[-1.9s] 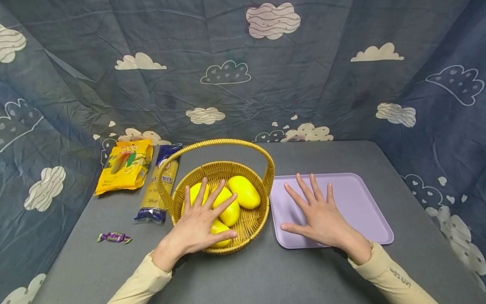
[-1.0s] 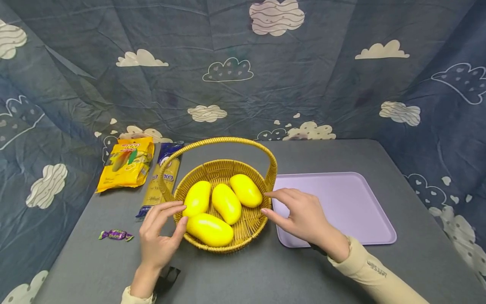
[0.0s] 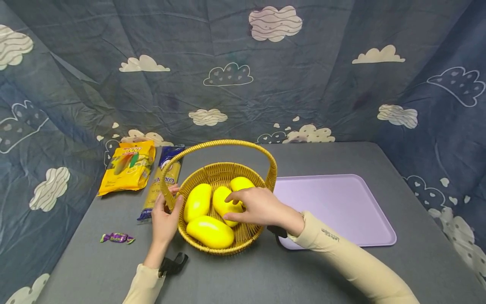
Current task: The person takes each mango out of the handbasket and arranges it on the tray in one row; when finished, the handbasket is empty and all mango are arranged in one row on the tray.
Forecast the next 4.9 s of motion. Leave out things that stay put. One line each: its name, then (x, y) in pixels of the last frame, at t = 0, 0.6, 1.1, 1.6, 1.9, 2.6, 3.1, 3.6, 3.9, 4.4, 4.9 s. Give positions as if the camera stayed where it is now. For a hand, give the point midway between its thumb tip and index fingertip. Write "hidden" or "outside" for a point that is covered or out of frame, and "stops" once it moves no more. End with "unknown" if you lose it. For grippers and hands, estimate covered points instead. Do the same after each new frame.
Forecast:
yellow mango: (210, 231) (210, 231) (209, 233) (210, 233) (210, 233) (210, 225) (216, 221) (223, 207) (232, 203) (255, 198) (281, 199)
right hand: (233, 209) (220, 219) (212, 225) (211, 225) (211, 227) (210, 219) (216, 214) (224, 200) (237, 196) (265, 191) (294, 190)

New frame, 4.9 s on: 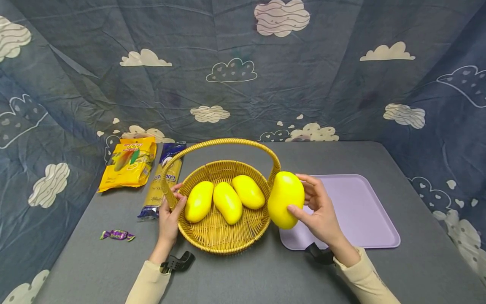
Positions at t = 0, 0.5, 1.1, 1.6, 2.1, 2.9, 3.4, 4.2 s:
yellow mango: (286, 200) (301, 195) (294, 204) (292, 207) (292, 206) (294, 204) stops
right hand: (298, 191) (312, 186) (302, 191) (299, 193) (300, 192) (304, 191) (309, 189) (294, 191)

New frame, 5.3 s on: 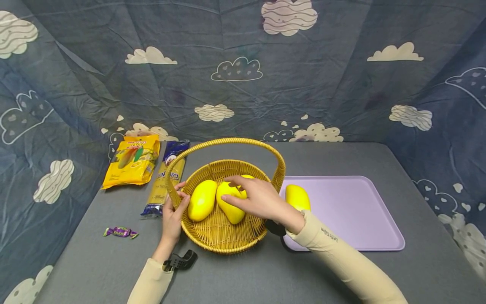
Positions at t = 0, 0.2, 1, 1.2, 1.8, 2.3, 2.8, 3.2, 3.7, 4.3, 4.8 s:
yellow mango: (230, 203) (230, 203) (230, 204) (230, 206) (230, 209) (230, 211) (231, 214) (231, 213) (229, 209) (229, 200) (236, 196)
right hand: (231, 189) (229, 188) (227, 196) (229, 198) (227, 200) (227, 203) (227, 208) (227, 207) (226, 199) (227, 189) (238, 186)

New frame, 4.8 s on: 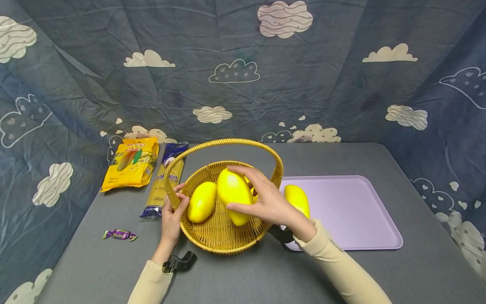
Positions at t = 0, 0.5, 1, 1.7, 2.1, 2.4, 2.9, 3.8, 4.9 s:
yellow mango: (235, 197) (255, 198) (290, 192) (327, 186) (328, 190) (325, 195) (322, 200) stops
right hand: (236, 186) (259, 193) (298, 184) (335, 177) (334, 178) (331, 182) (326, 185) (323, 187) (336, 181)

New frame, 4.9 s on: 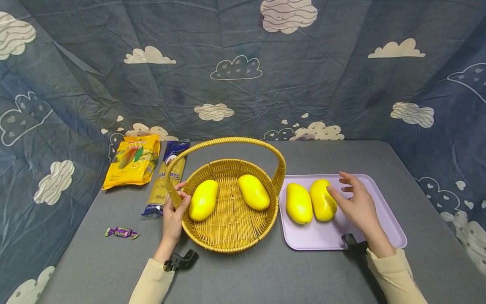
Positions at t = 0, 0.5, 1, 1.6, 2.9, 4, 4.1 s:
yellow mango: (254, 193) (254, 193) (254, 193) (254, 193) (250, 195) (245, 205) (245, 206)
right hand: (340, 180) (322, 184) (280, 195) (247, 188) (247, 187) (243, 195) (242, 196)

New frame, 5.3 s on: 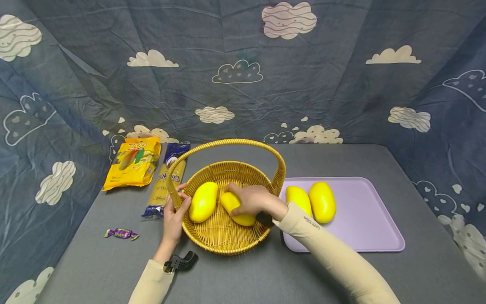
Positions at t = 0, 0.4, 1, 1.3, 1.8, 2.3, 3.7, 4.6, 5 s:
yellow mango: (238, 209) (236, 205) (233, 198) (236, 199) (256, 202) (288, 199) (357, 186) (352, 200) (350, 202)
right hand: (236, 202) (233, 197) (233, 189) (239, 191) (263, 198) (297, 197) (367, 180) (361, 190) (359, 191)

